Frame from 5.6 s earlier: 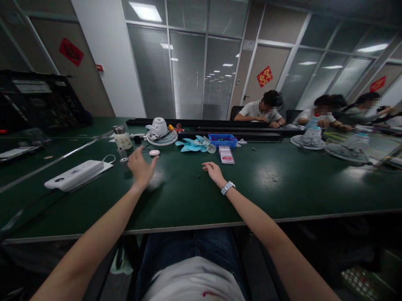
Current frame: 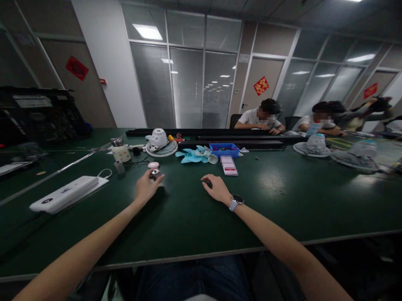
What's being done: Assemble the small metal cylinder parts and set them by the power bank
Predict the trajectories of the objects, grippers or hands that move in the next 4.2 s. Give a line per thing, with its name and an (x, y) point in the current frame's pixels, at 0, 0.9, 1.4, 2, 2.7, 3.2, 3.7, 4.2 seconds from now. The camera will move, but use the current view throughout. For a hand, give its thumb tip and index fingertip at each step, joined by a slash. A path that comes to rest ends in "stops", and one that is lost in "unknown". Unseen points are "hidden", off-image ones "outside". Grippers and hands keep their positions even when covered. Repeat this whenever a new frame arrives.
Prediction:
small metal cylinder: (154, 175) (184, 185) (187, 185) (183, 184) (108, 181) (111, 186) (111, 186) hidden
left hand: (163, 176)/(157, 170) (195, 191)/(191, 181) (195, 191)/(190, 181) (189, 189)/(184, 180) (119, 182)/(105, 184) (195, 194)/(197, 184) (176, 177)/(178, 175) (112, 179)/(113, 173)
right hand: (203, 183)/(201, 179) (189, 180)/(188, 180) (192, 175)/(191, 175) (201, 181)/(196, 180) (212, 178)/(205, 179) stops

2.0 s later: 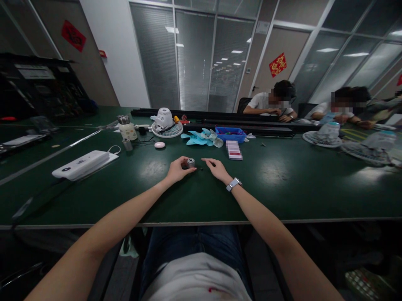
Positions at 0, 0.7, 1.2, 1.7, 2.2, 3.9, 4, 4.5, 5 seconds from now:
small metal cylinder: (190, 163) (119, 156) (122, 159) (122, 159) hidden (135, 149) (148, 143) (157, 152) (164, 154)
left hand: (195, 168)/(190, 160) (128, 158)/(116, 159) (200, 173)/(202, 165) (182, 156)/(184, 155) (122, 155)/(123, 149) (143, 149)/(134, 147) (152, 145)/(143, 143) (160, 159)/(154, 158) (166, 158)/(157, 151)
right hand: (206, 162)/(201, 160) (217, 159)/(210, 161) (218, 160)/(213, 159) (218, 160)/(213, 160) (218, 160)/(213, 159) (213, 163)/(208, 165) (214, 165)/(209, 168) (225, 171)/(226, 177) (226, 167)/(225, 171)

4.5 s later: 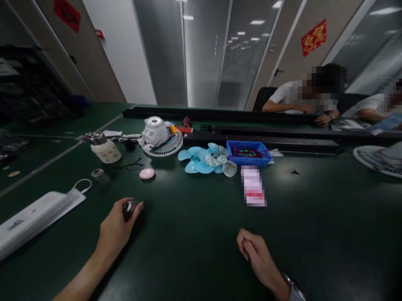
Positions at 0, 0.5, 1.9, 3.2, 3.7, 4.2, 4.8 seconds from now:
small metal cylinder: (129, 208) (135, 218) (200, 241) (208, 250) (208, 258) (205, 249) (194, 243)
left hand: (140, 209)/(132, 202) (148, 208)/(134, 195) (203, 254)/(203, 233) (207, 244)/(211, 236) (205, 243)/(207, 231) (196, 239)/(198, 227) (203, 247)/(200, 225)
right hand: (240, 239)/(242, 255) (243, 236)/(242, 247) (217, 244)/(211, 240) (200, 255)/(205, 234) (200, 256)/(207, 235) (213, 241)/(209, 227) (226, 216)/(221, 217)

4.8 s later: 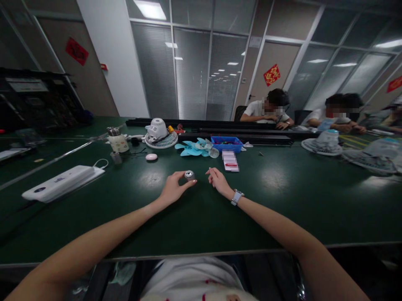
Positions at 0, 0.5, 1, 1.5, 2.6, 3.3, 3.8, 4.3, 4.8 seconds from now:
small metal cylinder: (189, 176) (118, 165) (120, 168) (123, 172) (123, 172) (122, 169) (125, 158) (161, 166) (183, 180)
left hand: (195, 181)/(193, 176) (128, 161)/(116, 165) (137, 161)/(116, 152) (190, 190)/(194, 188) (123, 163)/(122, 161) (129, 170)/(121, 163) (135, 159)/(122, 155) (168, 170)/(165, 162) (187, 187)/(188, 174)
right hand: (209, 168)/(207, 175) (209, 170)/(207, 174) (210, 171)/(207, 174) (210, 171)/(207, 174) (209, 172)/(207, 174) (209, 172)/(207, 174) (209, 172)/(206, 174) (209, 171)/(207, 174) (192, 176)/(189, 174)

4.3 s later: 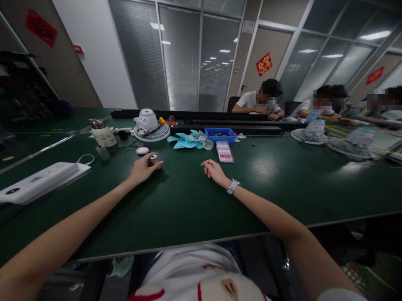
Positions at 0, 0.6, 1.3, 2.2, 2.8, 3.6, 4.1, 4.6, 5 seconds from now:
small metal cylinder: (153, 160) (177, 173) (177, 173) (156, 159) (109, 152) (112, 155) stops
left hand: (161, 163)/(157, 155) (182, 180)/(183, 167) (182, 181)/(183, 169) (164, 162)/(160, 157) (123, 153)/(105, 147) (185, 181)/(192, 180) (122, 149)/(126, 146) (112, 147)/(110, 144) (110, 147)/(108, 144)
right hand: (204, 163)/(201, 166) (186, 168)/(183, 167) (177, 163)/(177, 164) (197, 170)/(194, 168) stops

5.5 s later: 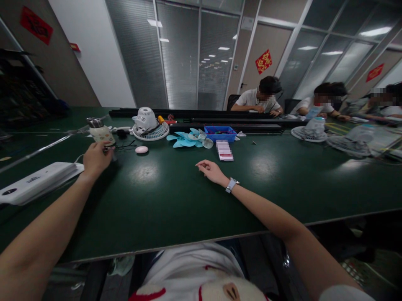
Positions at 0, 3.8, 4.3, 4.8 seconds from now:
small metal cylinder: (109, 150) (184, 176) stops

